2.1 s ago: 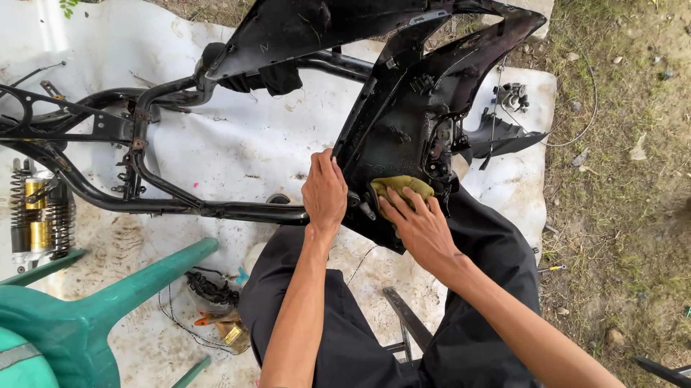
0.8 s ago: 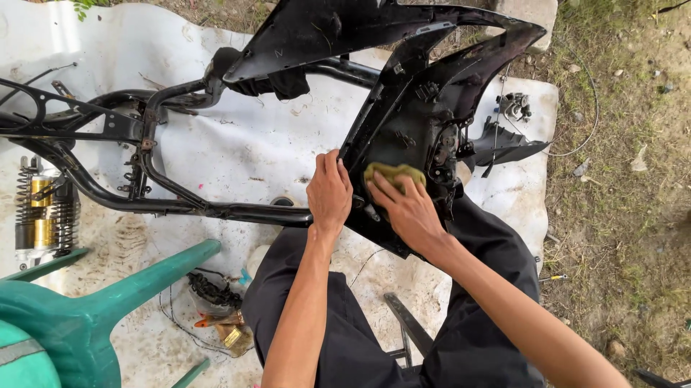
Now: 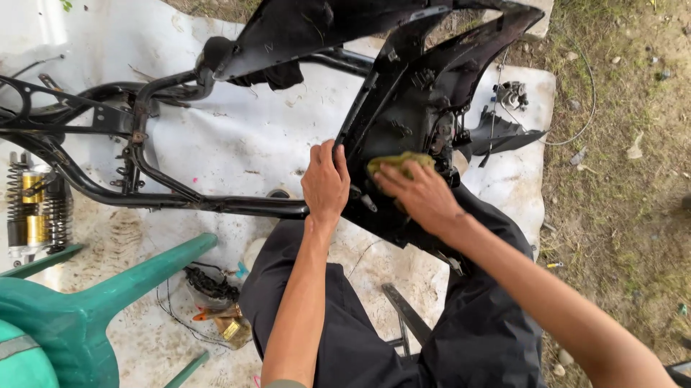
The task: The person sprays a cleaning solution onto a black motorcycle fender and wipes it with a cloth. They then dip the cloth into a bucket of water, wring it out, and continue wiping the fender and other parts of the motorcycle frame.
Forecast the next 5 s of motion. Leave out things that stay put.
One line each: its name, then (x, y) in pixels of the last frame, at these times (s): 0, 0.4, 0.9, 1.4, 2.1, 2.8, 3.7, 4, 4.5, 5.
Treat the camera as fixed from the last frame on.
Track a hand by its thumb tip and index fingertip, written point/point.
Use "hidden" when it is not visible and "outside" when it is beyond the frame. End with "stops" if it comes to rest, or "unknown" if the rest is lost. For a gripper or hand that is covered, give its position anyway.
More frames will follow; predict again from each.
olive-yellow cloth: (399, 168) (397, 170) (399, 180) (396, 176) (393, 103) (401, 96) (390, 134) (397, 131) (384, 128) (388, 143)
left hand: (340, 149)/(332, 144) (342, 149)/(334, 144) (339, 146)/(335, 142) (338, 146)/(334, 142) (343, 149)/(335, 142) (346, 149)/(335, 144) (340, 148)/(337, 142) (331, 148)/(340, 141) (313, 142)/(339, 140) (313, 140)/(340, 141)
right hand: (399, 199)/(377, 170) (398, 192)/(374, 168) (413, 186)/(401, 182) (397, 205)/(374, 183) (373, 136)/(370, 109) (388, 115)/(382, 89) (378, 181)/(356, 166) (396, 169)/(375, 148) (383, 144)/(370, 129) (373, 171)/(351, 172)

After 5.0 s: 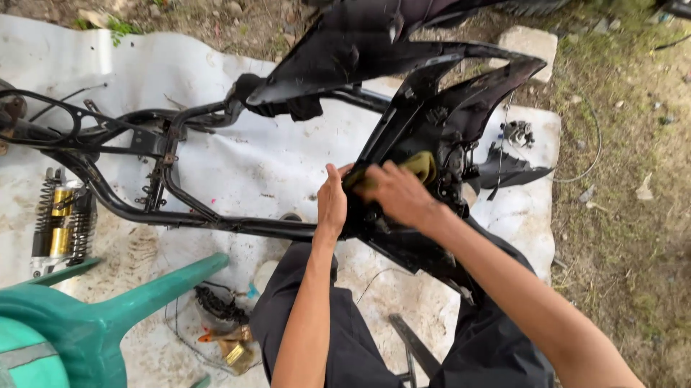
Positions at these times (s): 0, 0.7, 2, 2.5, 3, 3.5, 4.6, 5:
olive-yellow cloth: (399, 172) (432, 178) (425, 126) (415, 149) (475, 149) (438, 143) (491, 144) (395, 169)
left hand: (331, 167)/(354, 169) (356, 167)/(353, 167) (364, 173)/(351, 165) stops
right hand: (385, 197)/(364, 198) (445, 184)/(422, 172) (439, 135)/(435, 117) (431, 158)/(424, 146) (492, 148)/(498, 133) (426, 171)/(429, 141) (514, 141)/(506, 135) (395, 180)/(405, 156)

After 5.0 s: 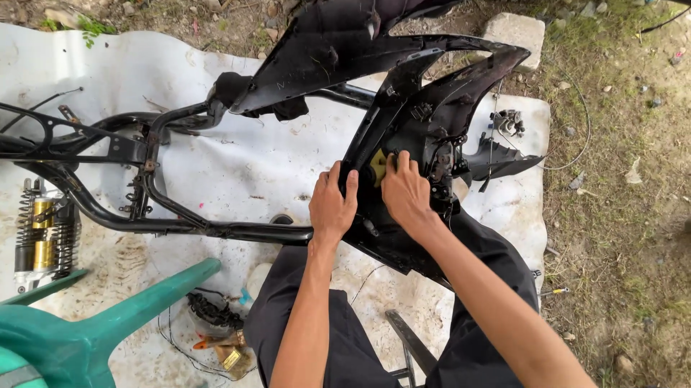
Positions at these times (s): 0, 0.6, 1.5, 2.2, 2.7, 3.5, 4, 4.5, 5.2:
olive-yellow cloth: (385, 167) (393, 198) (405, 171) (392, 154) (396, 185) (381, 193) (366, 216) (396, 205) (387, 247)
left hand: (354, 174)/(338, 163) (355, 175)/(338, 162) (355, 173)/(339, 160) (355, 174)/(339, 161) (356, 173)/(338, 161) (337, 169)/(342, 172) (333, 167)/(343, 165) (332, 162)/(349, 174) (341, 176)/(332, 162)
right hand: (386, 178)/(395, 154) (394, 218)/(390, 198) (400, 194)/(400, 172) (390, 180)/(393, 153) (397, 211)/(400, 192) (398, 205)/(379, 186) (392, 225)/(362, 227) (410, 214)/(395, 208) (403, 270)/(380, 247)

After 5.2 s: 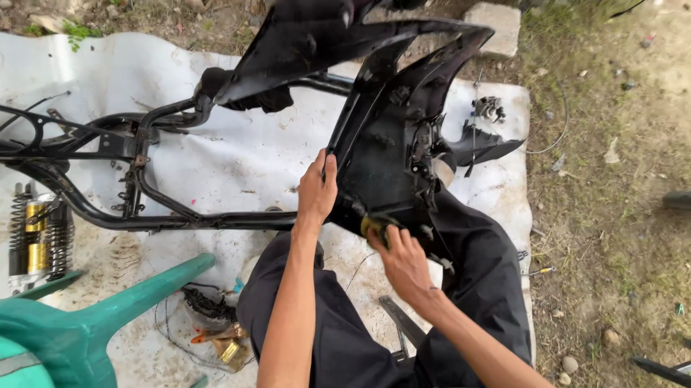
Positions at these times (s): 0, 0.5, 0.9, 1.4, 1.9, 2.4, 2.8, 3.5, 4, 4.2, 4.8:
black motorcycle fender: (384, 116) (384, 126) (386, 129) (382, 125) stops
olive-yellow cloth: (378, 228) (408, 239) (372, 205) (396, 148) (403, 170) (447, 138) (410, 197) (466, 154) (408, 194) (437, 179) (393, 206)
left hand: (332, 160)/(323, 150) (333, 168)/(321, 158) (337, 173)/(323, 160) stops
right hand: (394, 250)/(372, 229) (419, 254)/(409, 231) (385, 230)/(377, 211) (409, 164)/(400, 154) (412, 181)/(402, 179) (455, 151)/(448, 150) (408, 207)/(416, 208) (476, 147)/(466, 149) (415, 200)/(425, 197) (446, 172)/(443, 179) (397, 228)/(388, 210)

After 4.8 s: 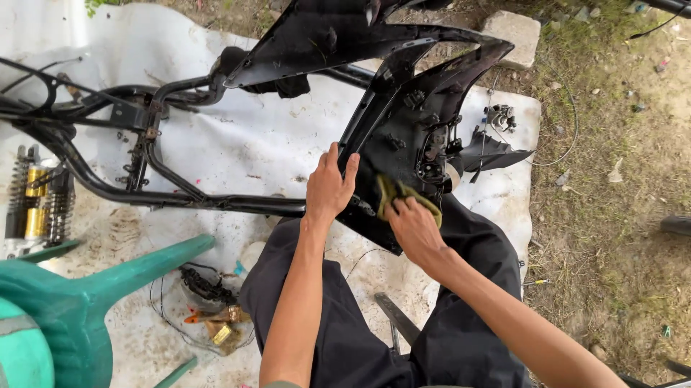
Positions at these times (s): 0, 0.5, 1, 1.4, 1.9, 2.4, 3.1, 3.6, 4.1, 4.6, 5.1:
black motorcycle fender: (397, 116) (397, 113) (401, 113) (405, 110) (394, 113) (399, 105) (390, 94) (413, 65) (505, 60) (480, 4) (472, 85)
olive-yellow cloth: (404, 200) (371, 148) (389, 155) (404, 197) (480, 226) (467, 205) (483, 141) (487, 102) (586, 45) (591, 8) (528, 45)
left hand: (355, 158)/(333, 144) (340, 149)/(338, 144) (345, 152)/(339, 143) (349, 150)/(344, 151) (343, 148)/(339, 160) (348, 144)/(344, 154) (343, 143)/(334, 147) (355, 140)/(349, 134) (356, 147)/(321, 123) (316, 142)/(306, 126) (359, 170)/(360, 165)
right hand: (406, 222)/(398, 204) (372, 182)/(363, 161) (397, 184)/(383, 165) (420, 217)/(408, 204) (484, 224)/(487, 208) (470, 198)/(473, 182) (499, 120)/(498, 112) (499, 49)/(500, 50) outside outside outside

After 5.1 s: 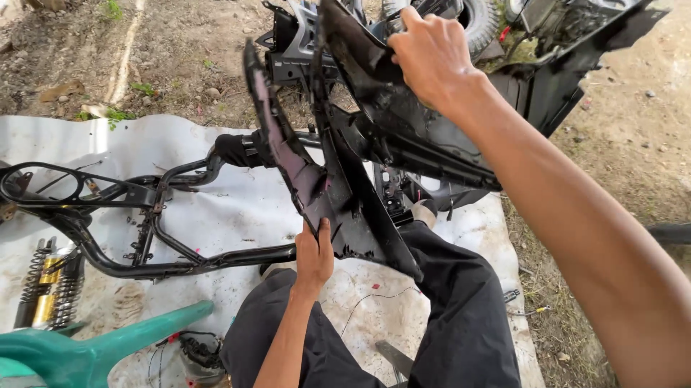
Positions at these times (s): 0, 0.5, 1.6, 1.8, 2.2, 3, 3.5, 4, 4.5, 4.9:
black motorcycle fender: (399, 140) (386, 150) (382, 155) (391, 159) (389, 158) (383, 157) (389, 154) (385, 154) (390, 152) (405, 158)
olive-yellow cloth: (432, 106) (421, 123) (362, 225) (363, 229) (365, 231) (349, 251) (365, 238) (397, 199) (359, 194) (391, 192)
left hand: (325, 220)/(328, 216) (327, 220)/(325, 211) (323, 224)/(315, 209) (326, 224)/(315, 209) (325, 223)/(316, 208) (322, 221)/(317, 209) (325, 220)/(316, 207) (326, 222)/(316, 209) (330, 222)/(314, 204) (342, 222)/(326, 202)
right hand: (395, 58)/(404, 53) (408, 90)/(410, 89) (351, 271)/(352, 235) (358, 270)/(353, 232) (366, 267)/(362, 245) (346, 256)/(337, 231) (368, 278)/(363, 258) (414, 195)/(411, 184) (339, 217)/(339, 196) (416, 171)/(402, 162)

